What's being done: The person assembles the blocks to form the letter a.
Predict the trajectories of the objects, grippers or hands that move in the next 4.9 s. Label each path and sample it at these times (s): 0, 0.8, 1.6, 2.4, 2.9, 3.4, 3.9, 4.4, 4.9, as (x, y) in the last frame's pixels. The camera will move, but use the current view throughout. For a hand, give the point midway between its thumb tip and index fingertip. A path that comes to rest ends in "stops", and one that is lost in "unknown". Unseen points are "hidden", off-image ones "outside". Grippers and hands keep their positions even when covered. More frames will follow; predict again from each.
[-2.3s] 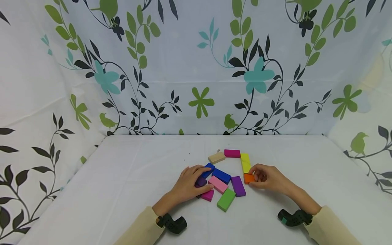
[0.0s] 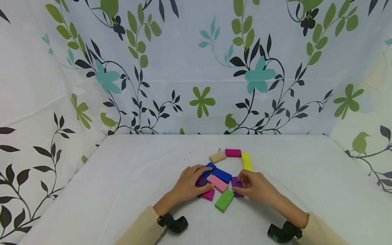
bright purple block: (238, 186) (240, 191) (249, 194) (253, 194) stops
left hand: (209, 177) (209, 178) (209, 178) (209, 177) (209, 177) (209, 178) (209, 173) (218, 172) (219, 173)
right hand: (232, 186) (235, 190) (247, 195) (253, 197) (252, 194) (252, 193) (255, 182) (248, 177) (247, 176)

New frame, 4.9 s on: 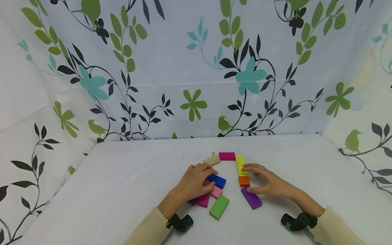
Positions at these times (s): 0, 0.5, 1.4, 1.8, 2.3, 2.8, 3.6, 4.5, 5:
blue block: (216, 180) (216, 183) (220, 184) (222, 183) (226, 183) (230, 182) stops
left hand: (212, 178) (213, 181) (217, 183) (218, 182) (221, 182) (223, 181) (224, 181) (221, 182) (218, 188)

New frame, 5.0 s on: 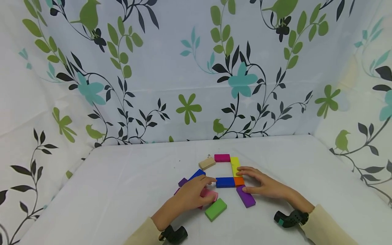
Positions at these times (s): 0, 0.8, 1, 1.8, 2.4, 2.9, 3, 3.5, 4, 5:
light pink block: (209, 195) (206, 192) (205, 190) stops
dark violet block: (183, 182) (183, 182) (183, 182) (183, 182) (183, 182) (183, 182) (183, 183) (185, 188) (187, 193) (185, 187)
left hand: (213, 189) (205, 191) (203, 190) (203, 188) (203, 188) (203, 187) (202, 186) (197, 190) (188, 192) (185, 185)

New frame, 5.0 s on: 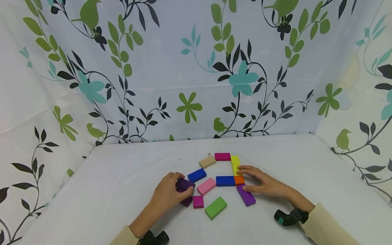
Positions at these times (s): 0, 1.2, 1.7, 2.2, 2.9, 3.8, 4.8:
dark violet block: (185, 185) (200, 201) (204, 205) (204, 212) (208, 218) (204, 214) (199, 208)
small magenta square block: (198, 202) (198, 202) (198, 202) (196, 208) (197, 214) (193, 216) (189, 214)
left hand: (185, 183) (201, 200) (204, 203) (205, 211) (209, 217) (205, 215) (199, 209)

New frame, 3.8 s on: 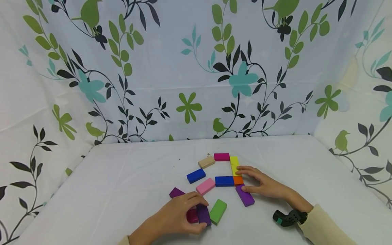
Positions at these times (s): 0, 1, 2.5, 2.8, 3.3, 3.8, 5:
dark violet block: (203, 214) (198, 208) stops
green block: (218, 212) (218, 212) (218, 211) (217, 211) (219, 212) (221, 219) (216, 223)
left hand: (204, 215) (198, 209) (212, 209) (215, 212) (215, 213) (215, 220) (211, 223)

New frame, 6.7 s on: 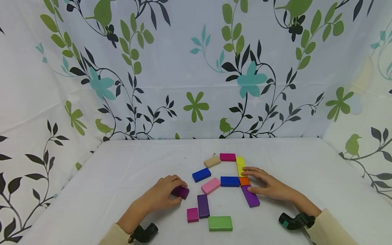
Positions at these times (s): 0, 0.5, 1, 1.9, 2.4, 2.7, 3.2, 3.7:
plum purple block: (179, 192) (178, 191) (178, 188) (192, 189) (206, 192) (217, 198) (232, 206) (243, 210)
left hand: (181, 192) (179, 191) (179, 188) (193, 189) (207, 192) (217, 198) (232, 205) (244, 209)

